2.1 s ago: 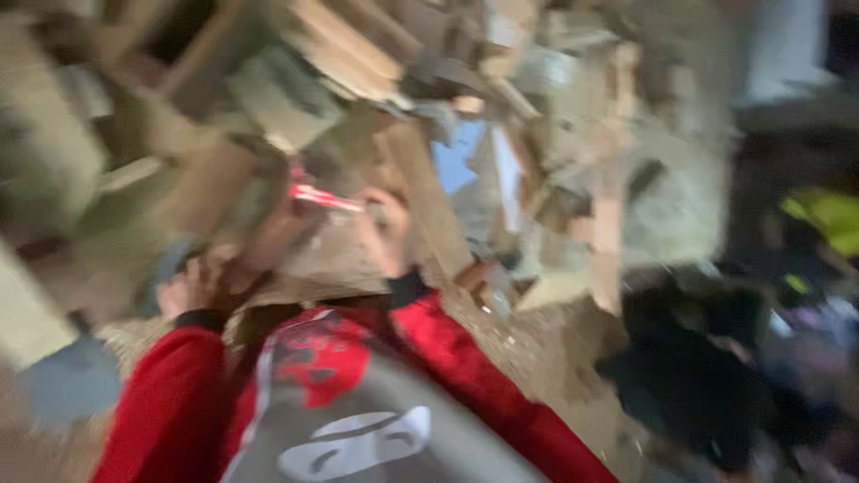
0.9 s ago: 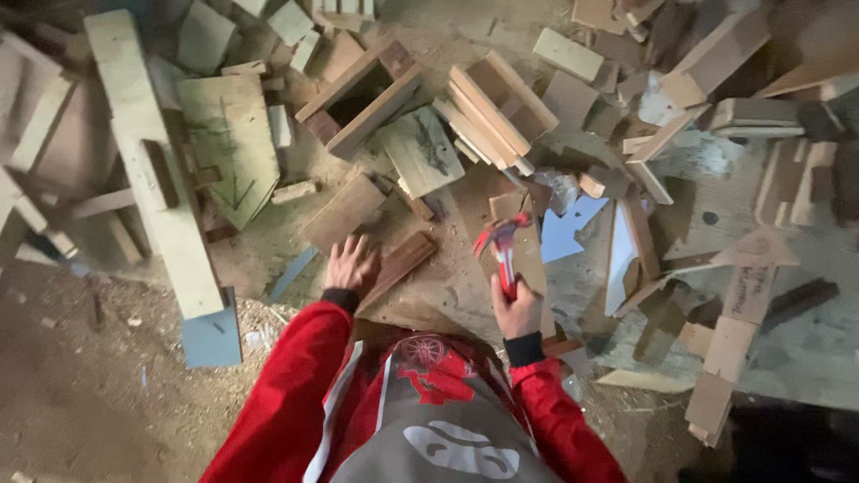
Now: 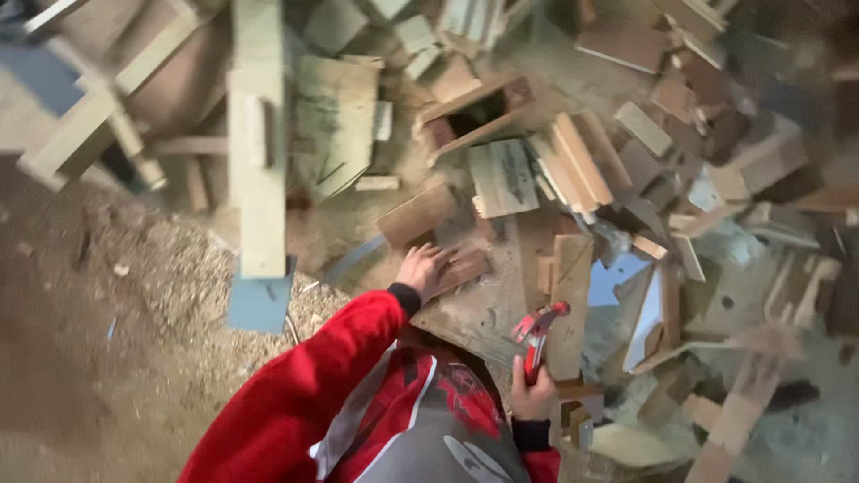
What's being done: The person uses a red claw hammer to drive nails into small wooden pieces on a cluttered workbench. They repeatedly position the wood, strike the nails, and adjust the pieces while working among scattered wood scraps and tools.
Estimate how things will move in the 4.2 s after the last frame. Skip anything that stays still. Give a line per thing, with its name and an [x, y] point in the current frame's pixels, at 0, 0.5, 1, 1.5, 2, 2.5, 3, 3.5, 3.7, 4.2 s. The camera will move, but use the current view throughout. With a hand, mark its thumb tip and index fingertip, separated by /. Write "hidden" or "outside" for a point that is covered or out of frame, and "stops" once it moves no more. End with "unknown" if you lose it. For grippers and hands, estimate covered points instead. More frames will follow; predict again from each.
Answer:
red claw hammer: [536, 341] [435, 279] [314, 304] [234, 278] [154, 189] [293, 114] outside outside outside [168, 168]
small pale wooden block: hidden hidden outside outside outside outside outside outside outside [23, 63]
small metal nail: hidden hidden [214, 332] hidden hidden hidden hidden hidden hidden [129, 134]
left hand: [445, 266]/[454, 250] [321, 385]/[317, 379] [215, 336]/[209, 332] [73, 292]/[73, 287] outside/[8, 239] outside [102, 166]/[112, 165] [112, 157]/[119, 154] [115, 141]/[121, 136] [98, 123]/[102, 102]
right hand: [516, 356]/[526, 365] [443, 302]/[450, 302] [319, 317]/[327, 310] [225, 268]/[233, 274] [144, 185]/[155, 192] [285, 124]/[299, 142] outside outside outside [159, 160]/[179, 138]

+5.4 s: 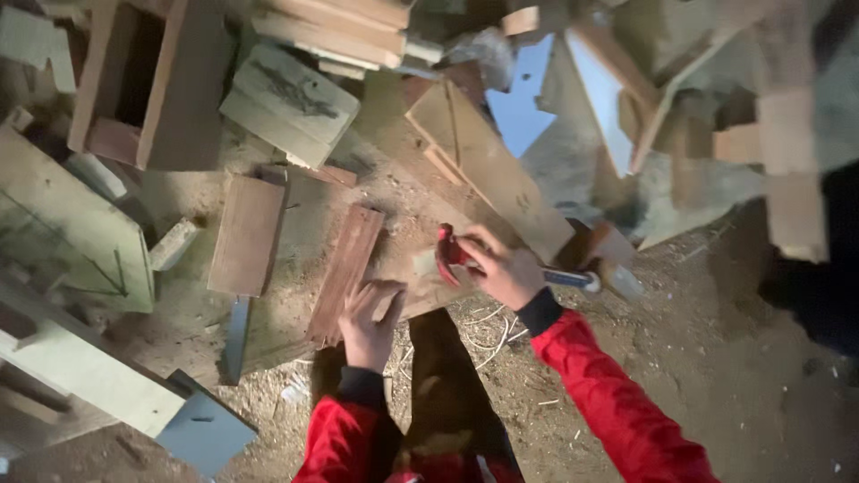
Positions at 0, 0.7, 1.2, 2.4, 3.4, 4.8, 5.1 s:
red claw hammer: [472, 262] [487, 296] [484, 304] [477, 301] [495, 306] [472, 297] [474, 297]
small pale wooden block: [428, 263] [456, 214] [459, 216] [456, 223] [454, 224] [443, 226] [443, 228]
small metal nail: hidden hidden [448, 231] [445, 238] [442, 239] [427, 236] [427, 236]
left hand: [402, 295]/[402, 288] [440, 247]/[439, 237] [442, 253]/[445, 237] [442, 247]/[444, 236] [443, 249]/[439, 238] [428, 265]/[422, 233] [428, 267]/[421, 234]
right hand: [470, 272]/[461, 244] [484, 317]/[486, 304] [483, 324]/[483, 322] [476, 317]/[480, 310] [485, 319]/[487, 315] [473, 340]/[475, 324] [474, 332]/[475, 322]

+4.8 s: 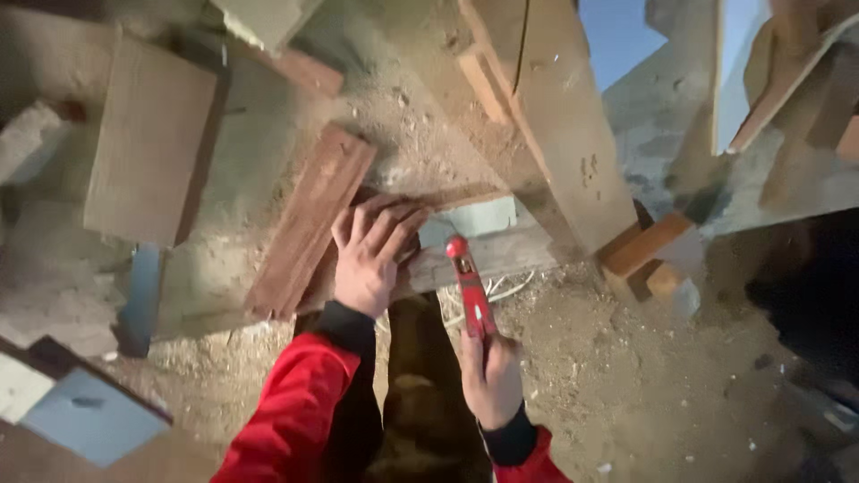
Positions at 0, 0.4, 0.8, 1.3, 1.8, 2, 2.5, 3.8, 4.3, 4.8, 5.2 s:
red claw hammer: [471, 291] [473, 291] [531, 435] [467, 299] [532, 405] [454, 275] [450, 289] [434, 270] [433, 272] [436, 279] [491, 294]
left hand: [426, 254]/[425, 210] [425, 256]/[424, 212] [420, 256]/[421, 214] [418, 260]/[415, 214] [417, 260]/[414, 217] [418, 261]/[415, 216] [412, 256]/[411, 215] [404, 260]/[408, 237] [406, 263]/[403, 236] [405, 255]/[403, 228] [432, 248]/[428, 203]
right hand: [465, 345]/[470, 325] [469, 335]/[470, 321] [476, 376]/[469, 366] [460, 342]/[462, 334] [488, 394]/[479, 376] [457, 348]/[454, 327] [462, 332]/[463, 330] [428, 332]/[440, 343] [427, 328]/[435, 332] [436, 331]/[448, 336] [475, 350]/[478, 356]

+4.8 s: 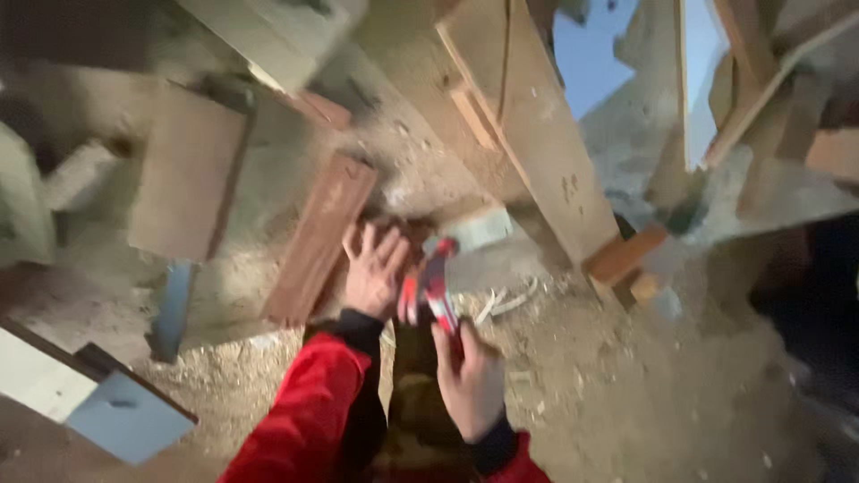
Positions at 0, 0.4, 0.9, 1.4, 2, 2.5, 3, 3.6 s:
red claw hammer: [435, 288] [486, 303] [557, 358] [465, 315] [483, 281] [509, 282] [489, 273] [505, 276]
small pale wooden block: [471, 229] [465, 240] [460, 234] [453, 238] [462, 221] [467, 232] [470, 221] [467, 228]
left hand: [406, 267]/[404, 241] [431, 260]/[427, 218] [402, 267]/[407, 230] [402, 262]/[407, 228] [415, 253]/[417, 223] stops
right hand: [434, 337]/[445, 342] [471, 356]/[473, 361] [516, 383]/[518, 377] [472, 369]/[481, 356] [489, 350]/[491, 357] [509, 338]/[514, 333] [494, 333]/[502, 332] [513, 336]/[517, 332]

